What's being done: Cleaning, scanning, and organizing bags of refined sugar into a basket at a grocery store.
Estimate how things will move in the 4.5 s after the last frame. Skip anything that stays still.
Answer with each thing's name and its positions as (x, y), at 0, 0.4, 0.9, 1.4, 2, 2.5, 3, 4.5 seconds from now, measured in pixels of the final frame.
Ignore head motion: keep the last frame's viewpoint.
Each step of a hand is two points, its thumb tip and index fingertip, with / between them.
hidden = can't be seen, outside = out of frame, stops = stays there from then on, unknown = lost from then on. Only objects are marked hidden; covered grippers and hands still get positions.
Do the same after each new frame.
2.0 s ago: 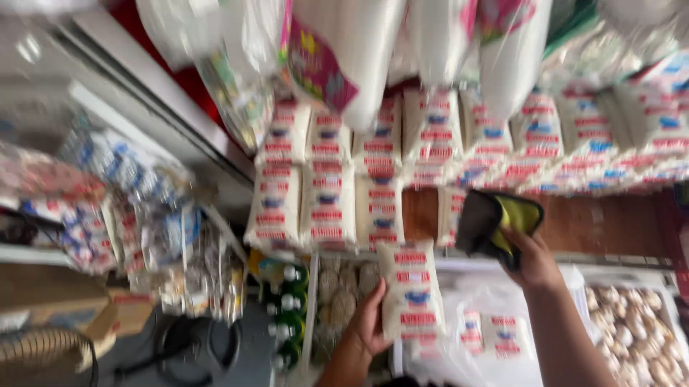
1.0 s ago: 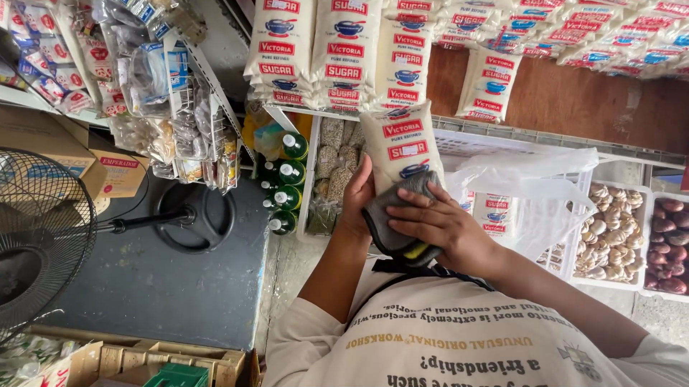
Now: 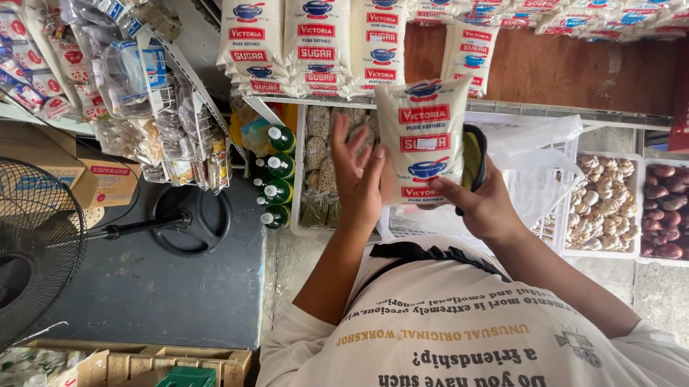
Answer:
gray and yellow cleaning cloth: (474, 159) (414, 173) (392, 152) (567, 100) (515, 76) (514, 86) stops
Victoria refined sugar bag: (422, 142) (389, 142) (394, 188) (415, 186) (407, 193) (415, 186) (467, 190) outside
left hand: (385, 153)/(350, 115) (367, 152)/(381, 111) (370, 160)/(405, 140) (371, 170)/(404, 155) (320, 186)/(348, 177) (354, 188)/(380, 182) (422, 178)/(448, 179) outside/(563, 363)
right hand: (435, 187)/(439, 152) (418, 211)/(431, 161) (398, 203)/(372, 156) (585, 132)/(570, 116) (550, 73)/(543, 67) (506, 157)/(477, 146) (520, 176)/(504, 175) outside

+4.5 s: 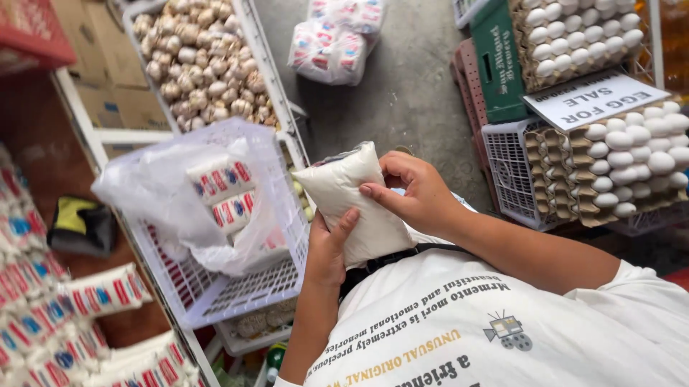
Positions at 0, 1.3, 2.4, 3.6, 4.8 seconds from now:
Victoria refined sugar bag: (353, 204) (462, 179) outside outside hidden
left hand: (351, 214)/(340, 186) (470, 187)/(451, 172) outside unknown
right hand: (363, 194)/(363, 186) (479, 165)/(480, 156) outside outside unknown

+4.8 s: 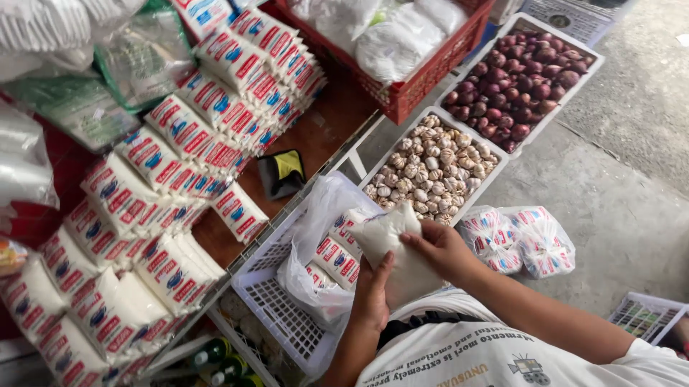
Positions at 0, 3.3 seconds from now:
left hand: (387, 256)/(379, 236) (399, 279)/(393, 277)
right hand: (406, 237)/(402, 240) (396, 45)/(392, 60)

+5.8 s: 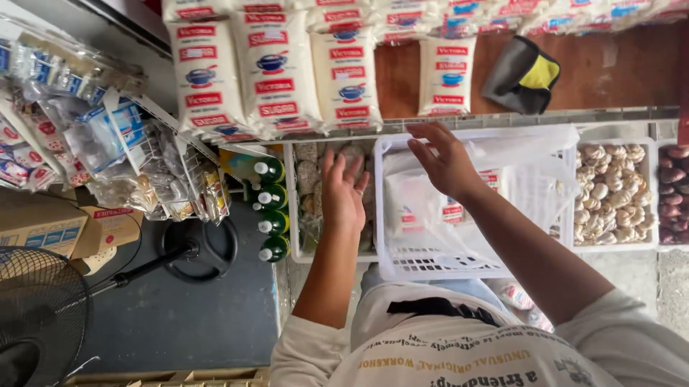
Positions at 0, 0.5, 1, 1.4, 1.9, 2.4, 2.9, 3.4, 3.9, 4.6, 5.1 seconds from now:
gray and yellow cleaning cloth: (522, 75) (522, 75) (522, 75) (522, 75) (515, 97) (507, 85) (526, 103) (431, 161) (436, 238) (472, 225) (481, 212)
Victoria refined sugar bag: (348, 80) (348, 80) (348, 94) (374, 161) (403, 177) (419, 185) (424, 187) (438, 199) (422, 178) (432, 181) (443, 166)
left hand: (341, 162)/(337, 150) (323, 143)/(326, 135) (324, 153)/(337, 146) (341, 158)/(373, 153) (385, 172)/(395, 161) (399, 169)/(408, 164) (390, 164)/(422, 163) (382, 160)/(427, 159) (377, 157)/(413, 151) (414, 177)/(416, 156) (393, 179)/(369, 152)
right hand: (413, 144)/(411, 131) (363, 116)/(361, 121) (368, 103)/(365, 114) (399, 173)/(406, 173) (471, 119)/(490, 94) (477, 108)/(486, 73) (572, 91)/(537, 75) (415, 199)/(401, 153) (435, 270)/(413, 237) (481, 207)/(453, 198) (446, 216)/(462, 176)

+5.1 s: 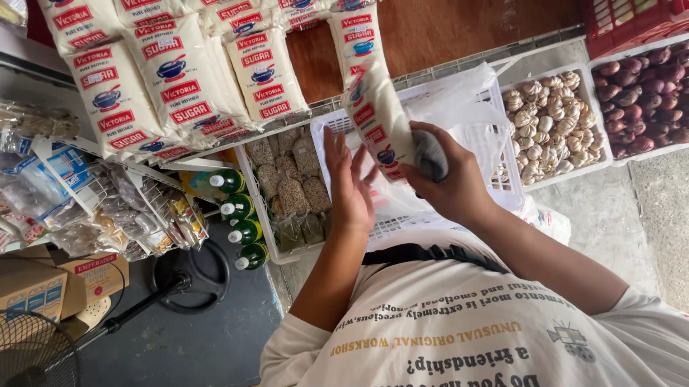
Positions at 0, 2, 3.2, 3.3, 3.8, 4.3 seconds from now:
gray and yellow cleaning cloth: (428, 156) (448, 26) hidden hidden hidden outside
Victoria refined sugar bag: (379, 118) (372, 161) (413, 169) (409, 170) stops
left hand: (346, 149)/(322, 130) (332, 154)/(371, 138) (408, 211)/(395, 193) (391, 218)/(391, 214) (394, 210)/(394, 210) (403, 204)/(397, 194)
right hand: (403, 171)/(410, 128) (466, 13)/(468, 22) (411, 159)/(409, 155) (406, 160)/(403, 156) (398, 169)/(407, 162) (409, 167)/(420, 154)

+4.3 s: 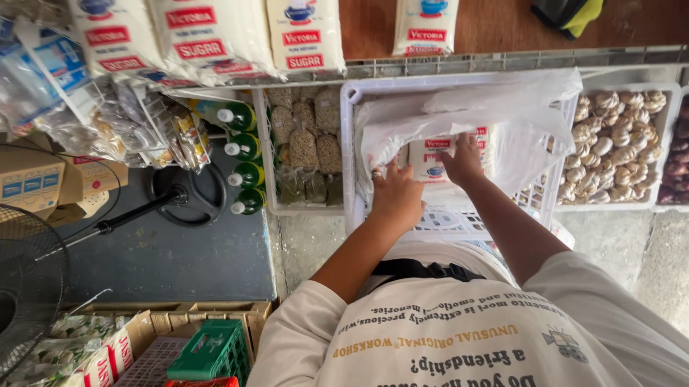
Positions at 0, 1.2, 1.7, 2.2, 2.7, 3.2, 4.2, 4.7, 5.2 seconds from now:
gray and yellow cleaning cloth: (566, 15) (566, 15) (566, 15) (566, 15) (566, 15) outside (370, 196) (464, 284) (448, 285)
Victoria refined sugar bag: (435, 161) hidden hidden hidden (445, 134) (445, 134) hidden hidden hidden
Victoria refined sugar bag: (304, 24) (300, 27) (303, 32) (382, 108) (408, 133) (397, 131) (392, 136) (375, 145) (397, 146)
left hand: (420, 203)/(417, 190) (308, 82)/(314, 73) (327, 85)/(342, 79) (340, 113)/(372, 103) (367, 137)/(396, 130) (362, 136)/(391, 128) (326, 123)/(403, 109) (347, 120)/(383, 99) (375, 117)/(409, 99)
right hand: (438, 153)/(455, 141) (335, 2)/(343, 9) (334, 7)/(349, 2) (404, 89)/(400, 83) (510, 25)/outside outside (395, 200)/(366, 171) (522, 192)/(498, 174) (447, 166)/(447, 123)

